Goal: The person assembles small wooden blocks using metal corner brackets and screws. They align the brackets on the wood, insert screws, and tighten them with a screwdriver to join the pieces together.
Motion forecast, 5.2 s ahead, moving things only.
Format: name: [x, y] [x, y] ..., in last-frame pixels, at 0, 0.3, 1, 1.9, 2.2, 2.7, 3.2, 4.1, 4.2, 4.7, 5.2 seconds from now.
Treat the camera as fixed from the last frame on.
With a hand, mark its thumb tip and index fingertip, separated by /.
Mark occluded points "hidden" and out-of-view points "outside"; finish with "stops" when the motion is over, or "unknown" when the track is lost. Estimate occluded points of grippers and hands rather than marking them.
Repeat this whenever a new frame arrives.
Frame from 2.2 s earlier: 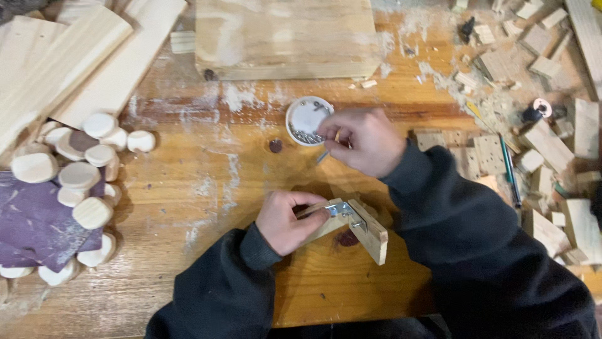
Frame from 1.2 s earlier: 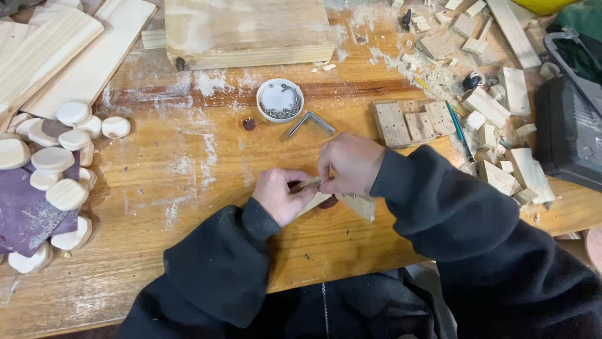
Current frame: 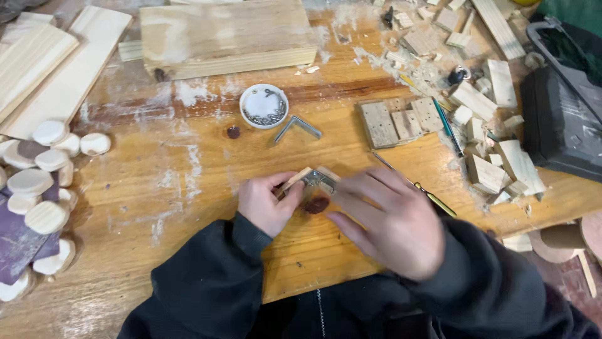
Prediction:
wooden corner assembly with metal bracket: [312, 181] [332, 185] [363, 173] [326, 175] stops
black and yellow screwdriver: [420, 188] [420, 188] [437, 188] [363, 218] [364, 216] stops
small silver screw: [309, 182] [321, 184] [356, 173] [316, 173] stops
left hand: [302, 186]/[301, 178] [314, 186]/[315, 180] [350, 171]/[346, 166] [306, 173]/[305, 164] stops
right hand: [329, 214]/[335, 205] [384, 285]/[376, 277] [439, 205]/[447, 195] [370, 234]/[371, 219] [371, 228]/[373, 215] [368, 228]/[369, 213] [367, 227]/[367, 212] [376, 221]/[370, 219] [374, 220]/[369, 218] [374, 218]/[363, 215] [367, 223]/[369, 210]

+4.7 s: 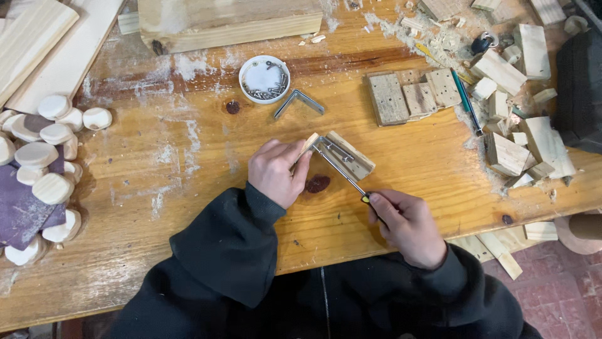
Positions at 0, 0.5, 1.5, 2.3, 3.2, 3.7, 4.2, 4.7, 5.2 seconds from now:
black and yellow screwdriver: [364, 193] [363, 193] [363, 192] [360, 187] [416, 205] [417, 172] stops
left hand: [308, 155]/[307, 146] [307, 153]/[306, 144] [305, 155]/[304, 144] [304, 155]/[302, 146] [310, 150]/[310, 139] [311, 152]/[310, 140] [314, 151]/[314, 140] [307, 159]/[310, 140] [296, 156]/[299, 141]
right hand: [375, 199]/[365, 196] [367, 204]/[369, 190] [373, 196]/[362, 185] [365, 196]/[356, 182] [417, 215]/[412, 197] [408, 176]/[413, 163] [355, 169]/[355, 157] [353, 168]/[356, 160] [353, 164]/[355, 159]

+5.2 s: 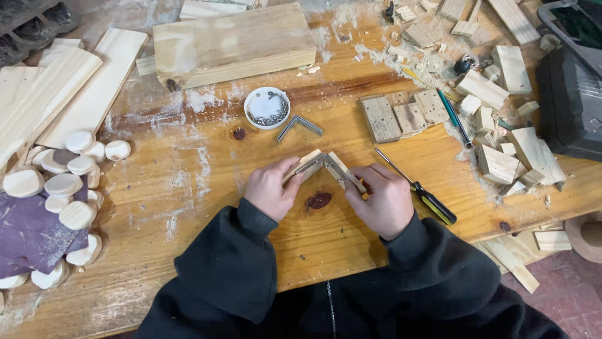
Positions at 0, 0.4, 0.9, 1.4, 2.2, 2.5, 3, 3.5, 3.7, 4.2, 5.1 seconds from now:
wooden corner assembly with metal bracket: [325, 165] [325, 163] [317, 164] [315, 163] [312, 159] [312, 162] [336, 170] stops
small silver screw: [319, 165] [319, 162] [313, 166] [306, 163] [306, 158] [311, 159] [327, 165] [326, 167] stops
small silver screw: hidden hidden hidden hidden [277, 94] [290, 124] [313, 176] [310, 176] [310, 179] [311, 187] [310, 182]
left hand: [296, 173]/[299, 159] [295, 174]/[302, 158] [288, 174]/[295, 159] [286, 174]/[289, 156] [281, 176]/[286, 155] [288, 174]/[288, 160] [302, 185]/[308, 167] [305, 189]/[307, 169] [307, 191]/[309, 169] [310, 195]/[308, 172] [302, 186]/[312, 166]
right hand: [350, 178]/[351, 173] [350, 178]/[350, 172] [324, 164]/[323, 157] [278, 113]/[278, 116] [286, 98]/[281, 99] [320, 163]/[318, 160] [320, 181]/[316, 176] [313, 180]/[309, 178] [315, 182]/[310, 180] [315, 185]/[314, 182] [345, 194]/[353, 175]

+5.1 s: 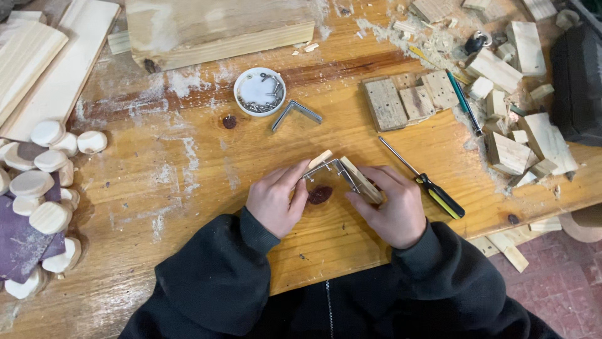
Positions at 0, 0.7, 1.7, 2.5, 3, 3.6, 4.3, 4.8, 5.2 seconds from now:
wooden corner assembly with metal bracket: [337, 169] [338, 166] [356, 165] [337, 162] stops
black and yellow screwdriver: [421, 178] [421, 178] [421, 192] [361, 210] [363, 208] [362, 209] [360, 211] [357, 214] [360, 207]
small silver screw: [328, 167] [328, 165] [347, 159] [327, 158] [328, 158] [328, 158] stops
small silver screw: [310, 178] [311, 178] [329, 172] [311, 173] [311, 171] stops
left hand: [301, 182]/[312, 161] [302, 180]/[311, 160] [321, 173]/[328, 154] [302, 172]/[307, 153] [302, 172]/[307, 153] [303, 172]/[307, 152] stops
right hand: [349, 191]/[357, 171] [354, 190]/[357, 163] [438, 210]/[430, 196] [373, 228]/[371, 209] [375, 226]/[372, 207] [364, 221]/[373, 213] [360, 223]/[367, 207] [355, 227]/[358, 211] [367, 218]/[364, 205]

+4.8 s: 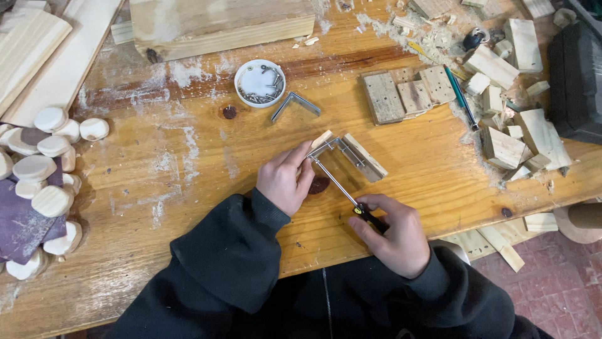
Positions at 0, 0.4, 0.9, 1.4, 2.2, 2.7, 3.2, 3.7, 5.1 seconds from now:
black and yellow screwdriver: [357, 204] [360, 198] [361, 204] [360, 200] [357, 202] [361, 202] [359, 201] [355, 204] [425, 164]
right hand: [354, 217]/[358, 201] [366, 208]/[364, 195] [362, 223]/[368, 205] [371, 202]/[367, 198] [364, 208]/[366, 212] [365, 215]/[364, 196] [364, 207]/[368, 200] [357, 213]/[359, 202] [423, 176]/[429, 163]

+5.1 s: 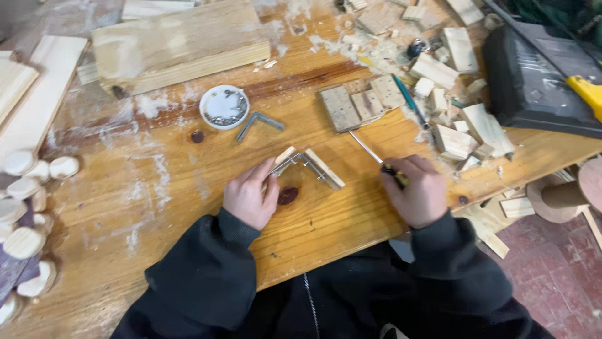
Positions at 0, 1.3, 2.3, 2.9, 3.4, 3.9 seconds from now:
wooden corner assembly with metal bracket: [303, 163] [296, 163] [201, 179] [94, 172] [91, 172] [99, 170]
small silver screw: [293, 162] [291, 162] [198, 183] [86, 175] [84, 173] hidden
small silver screw: [277, 175] [278, 177] [194, 204] [92, 196] [91, 194] hidden
left hand: [271, 177]/[275, 158] [272, 180]/[273, 161] [194, 208]/[184, 185] [39, 198]/[74, 178] [51, 195]/[78, 180] [50, 206]/[50, 189]
right hand: [382, 175]/[386, 163] [321, 179]/[321, 168] [237, 170]/[228, 162] [141, 148]/[127, 143] [132, 148]/[116, 141] [134, 148]/[124, 133]

